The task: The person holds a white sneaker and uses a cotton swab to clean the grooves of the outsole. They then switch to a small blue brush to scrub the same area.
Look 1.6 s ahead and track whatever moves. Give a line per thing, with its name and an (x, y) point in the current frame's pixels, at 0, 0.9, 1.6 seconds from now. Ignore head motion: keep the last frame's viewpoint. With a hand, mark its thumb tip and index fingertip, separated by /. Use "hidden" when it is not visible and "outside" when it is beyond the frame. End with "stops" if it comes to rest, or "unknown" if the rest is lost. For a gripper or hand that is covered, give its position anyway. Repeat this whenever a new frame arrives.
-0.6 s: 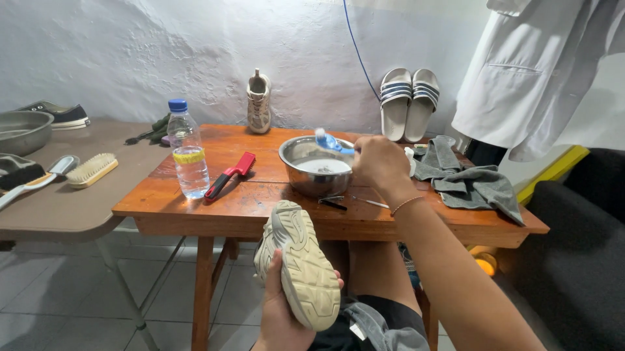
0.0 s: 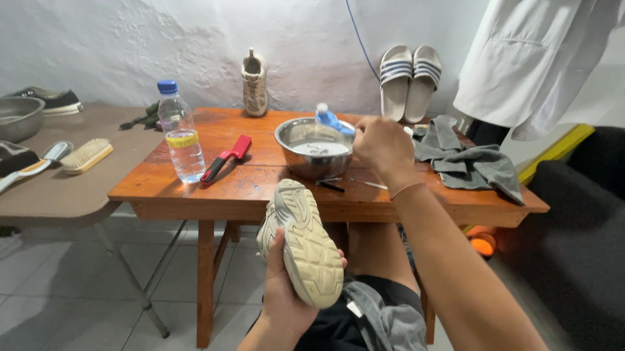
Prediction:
white sneaker: (305, 242) (309, 261) (336, 304)
blue scrub brush: (344, 129) (365, 140) (390, 288)
left hand: (277, 232)/(318, 226) (276, 250)/(333, 249) (320, 295)/(361, 307)
right hand: (359, 132)/(356, 137) (385, 153)/(377, 155) (382, 284)/(392, 289)

